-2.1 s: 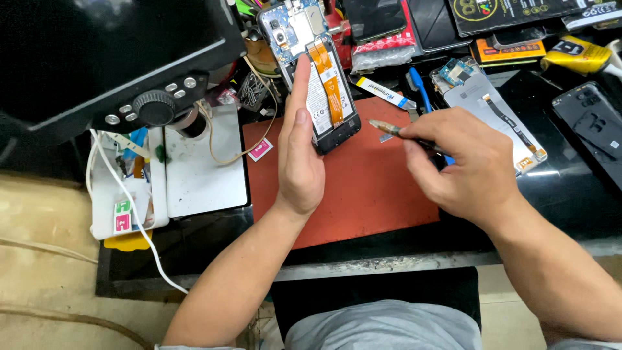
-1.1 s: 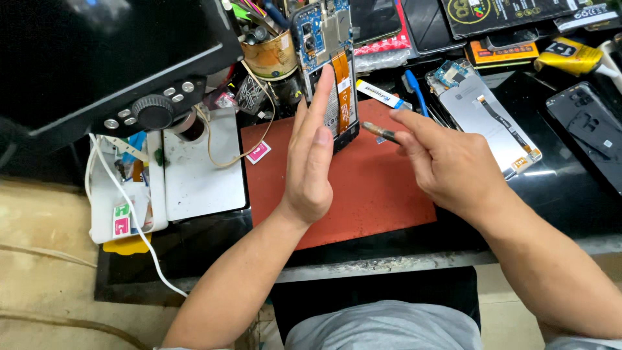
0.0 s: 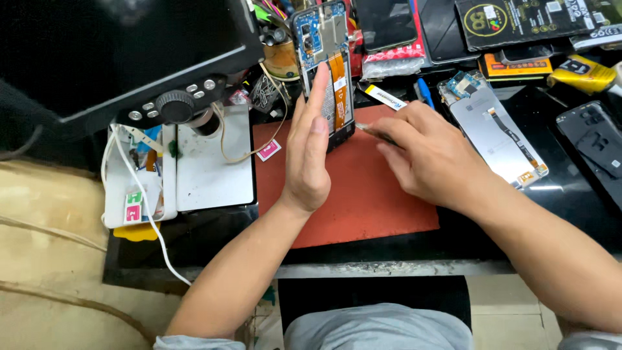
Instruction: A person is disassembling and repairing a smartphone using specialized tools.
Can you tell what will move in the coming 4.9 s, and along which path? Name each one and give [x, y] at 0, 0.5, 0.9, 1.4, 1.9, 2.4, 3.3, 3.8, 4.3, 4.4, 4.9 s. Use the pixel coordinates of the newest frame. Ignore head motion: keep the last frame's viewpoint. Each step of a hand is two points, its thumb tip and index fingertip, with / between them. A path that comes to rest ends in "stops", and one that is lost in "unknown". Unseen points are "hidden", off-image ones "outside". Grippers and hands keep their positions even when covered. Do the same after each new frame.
opened smartphone with orange flex cable: [327, 76] [329, 78] [336, 72] [332, 73] [334, 80] [344, 88] [354, 103] [351, 101] stops
precision screwdriver: [387, 138] [385, 138] [383, 134] [391, 139] [392, 142] [384, 141] [409, 127] [397, 132] [405, 134] [403, 134] [402, 137]
left hand: [321, 124]/[324, 74] [322, 125]/[327, 74] [327, 127]/[333, 76] [323, 125]/[329, 75] [322, 125]/[329, 75] [326, 127]/[339, 78] [357, 126]/[367, 117] [356, 126]/[362, 124] [343, 121]/[352, 123] [343, 120]/[351, 119] [350, 124]/[354, 119]
right hand: [381, 146]/[373, 127] [390, 141]/[384, 134] [387, 140]/[386, 135] [386, 139]/[380, 129] [386, 144]/[385, 132] [387, 142]/[386, 139] [422, 115]/[406, 125] [411, 126]/[400, 126] [405, 136]/[401, 125] [403, 137]/[401, 126] [398, 139]/[397, 129]

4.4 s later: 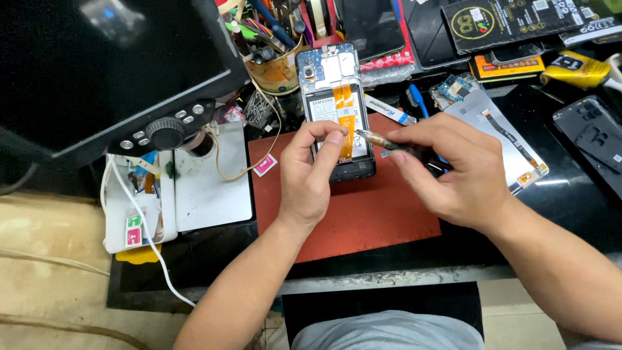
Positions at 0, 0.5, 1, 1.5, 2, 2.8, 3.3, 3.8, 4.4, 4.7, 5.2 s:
opened smartphone with orange flex cable: [335, 112] [340, 111] [337, 110] [316, 103] [301, 95] [310, 94] [313, 95] [307, 100] [345, 112] [342, 112] [339, 110]
precision screwdriver: [397, 147] [395, 150] [395, 149] [406, 146] [396, 151] [387, 152] [384, 152] [412, 143] [405, 145] [396, 146] [400, 148]
left hand: [336, 135]/[343, 134] [343, 138]/[347, 133] [347, 139]/[351, 134] [316, 130]/[319, 95] [305, 133]/[296, 86] [307, 138]/[310, 86] [305, 136]/[310, 86] [282, 124]/[294, 82] [353, 143]/[359, 135] [350, 141]/[357, 135] [348, 138]/[354, 132]
right hand: [396, 150]/[393, 139] [391, 152]/[390, 143] [392, 151]/[387, 144] [398, 146]/[399, 142] [397, 150]/[389, 149] [393, 156]/[381, 134] [387, 157]/[378, 129] [418, 142]/[408, 129] [407, 145]/[399, 137] [405, 147]/[396, 138] [399, 149]/[392, 136]

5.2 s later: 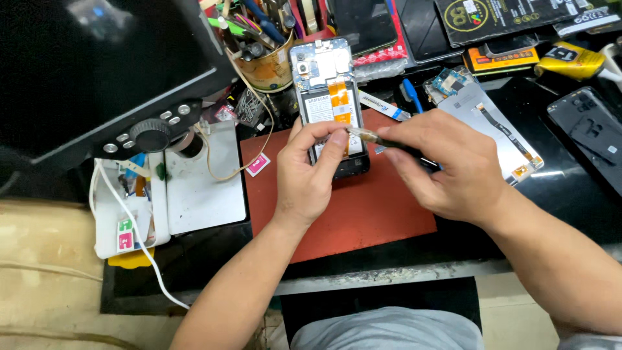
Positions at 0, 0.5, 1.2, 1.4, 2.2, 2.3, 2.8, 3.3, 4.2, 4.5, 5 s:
opened smartphone with orange flex cable: [329, 107] [324, 113] [336, 126] [338, 127] [348, 152] [353, 159] [362, 164] [363, 163] [362, 165] [361, 169] [363, 172]
precision screwdriver: [392, 145] [621, 46] outside outside outside outside [433, 94] [420, 101] [406, 120] [402, 128] [421, 129]
black plastic motherboard cover: [590, 130] [596, 133] [602, 135] [606, 133] [598, 98] [548, 99] [371, 118] [369, 119] [366, 121] [365, 126] [368, 139]
left hand: [339, 136]/[345, 129] [319, 131]/[281, 93] [328, 138]/[312, 103] [331, 139]/[314, 105] [349, 144]/[334, 120] [355, 149]/[343, 120] [364, 157]/[356, 120] [364, 156]/[356, 121] [363, 159]/[357, 123] [346, 146]/[357, 128] [338, 143]/[350, 151]
right hand: [391, 146]/[383, 133] [591, 76]/[588, 63] [590, 154]/[613, 124] [594, 153]/outside [610, 102]/outside [564, 98]/[578, 86] [387, 113]/[391, 98] [380, 111]/[387, 95] [375, 116]/[383, 100] [374, 120]/[385, 106] [376, 136]/[386, 118]

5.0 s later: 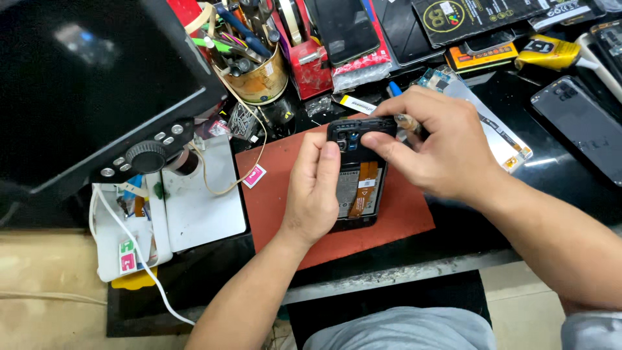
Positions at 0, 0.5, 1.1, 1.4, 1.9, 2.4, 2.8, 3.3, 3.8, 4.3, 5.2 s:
opened smartphone with orange flex cable: [358, 173] [358, 175] [350, 172] [353, 174] [354, 174] [341, 169] [343, 168] [338, 140] [326, 138] stops
precision screwdriver: [411, 127] [414, 126] [423, 125] [425, 121] [428, 121] [417, 133] [405, 132] [403, 96] [383, 145] [381, 149] [378, 152]
black plastic motherboard cover: [360, 141] [360, 144] [351, 145] [355, 149] [356, 150] [336, 133] [337, 130] [333, 98] [315, 93] [311, 92] [309, 91]
left hand: [332, 147]/[344, 154] [331, 150]/[347, 138] [353, 160]/[335, 136] [359, 164]/[340, 142] [360, 165]/[341, 140] [343, 149]/[324, 125] [344, 146]/[325, 121] [341, 147]/[314, 112] [327, 145]/[331, 137] [326, 145]/[332, 137] [320, 143]/[327, 140]
right hand: [368, 137]/[376, 120] [366, 141]/[373, 127] [384, 132]/[374, 131] [384, 134]/[385, 137] [381, 133]/[385, 140] [372, 147]/[378, 143] [368, 148]/[374, 140] [391, 119]/[377, 85] [379, 152]/[373, 136] [375, 155]/[370, 141] [378, 153]/[371, 146]

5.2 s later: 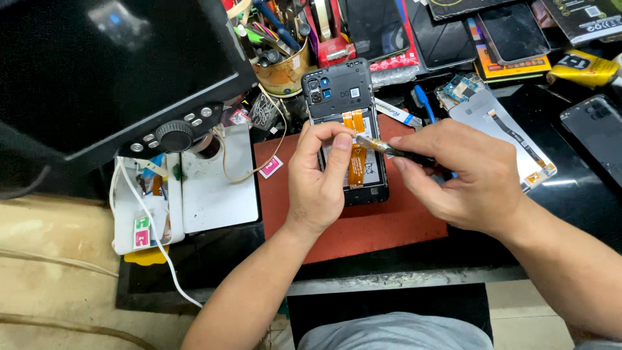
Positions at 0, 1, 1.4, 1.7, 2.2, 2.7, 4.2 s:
opened smartphone with orange flex cable: [346, 131] [352, 130] [359, 127] [357, 128] [356, 129] [355, 134] [344, 131]
precision screwdriver: [400, 153] [386, 146] [396, 149] [393, 150] [386, 142] [394, 142] [399, 150]
black plastic motherboard cover: [337, 87] [355, 96] [363, 98] [362, 99] [361, 98] [353, 96] [335, 87]
left hand: [343, 139]/[350, 136] [355, 158]/[380, 146] [355, 164]/[382, 147] [355, 163]/[381, 146] [353, 164]/[383, 149] [352, 153]/[374, 138] [343, 135]/[354, 135]
right hand: [400, 154]/[394, 146] [395, 147]/[390, 148] [398, 152]/[394, 117] [391, 152]/[386, 119] [402, 143]/[389, 116] [410, 136]/[393, 123] [401, 150]/[395, 142]

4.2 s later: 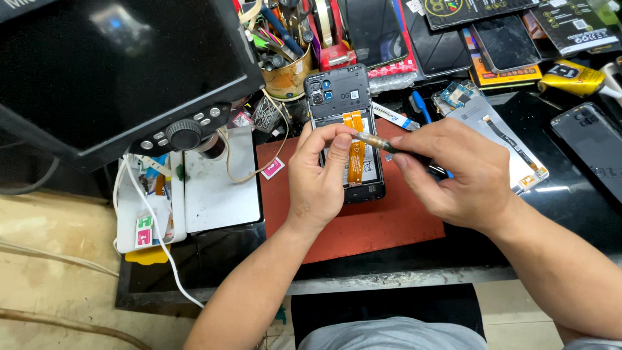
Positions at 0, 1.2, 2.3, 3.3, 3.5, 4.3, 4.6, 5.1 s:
opened smartphone with orange flex cable: [345, 133] [357, 131] [357, 129] [358, 129] [349, 136] [330, 137] [333, 137] [337, 137]
precision screwdriver: [398, 151] [399, 144] [396, 139] [429, 156] [493, 177] outside outside outside
black plastic motherboard cover: [337, 90] [361, 99] [364, 98] [361, 101] [346, 97] [327, 99] [329, 99] [332, 100]
left hand: [345, 136]/[354, 137] [355, 156]/[376, 141] [347, 161]/[382, 138] [356, 157]/[378, 143] [347, 147]/[364, 131] [327, 137]/[330, 123] [329, 138]/[332, 125] [333, 139]/[336, 126]
right hand: [400, 151]/[395, 143] [401, 145]/[397, 129] [416, 136]/[403, 109] [431, 161]/[430, 144] [497, 184]/[495, 173] outside outside outside

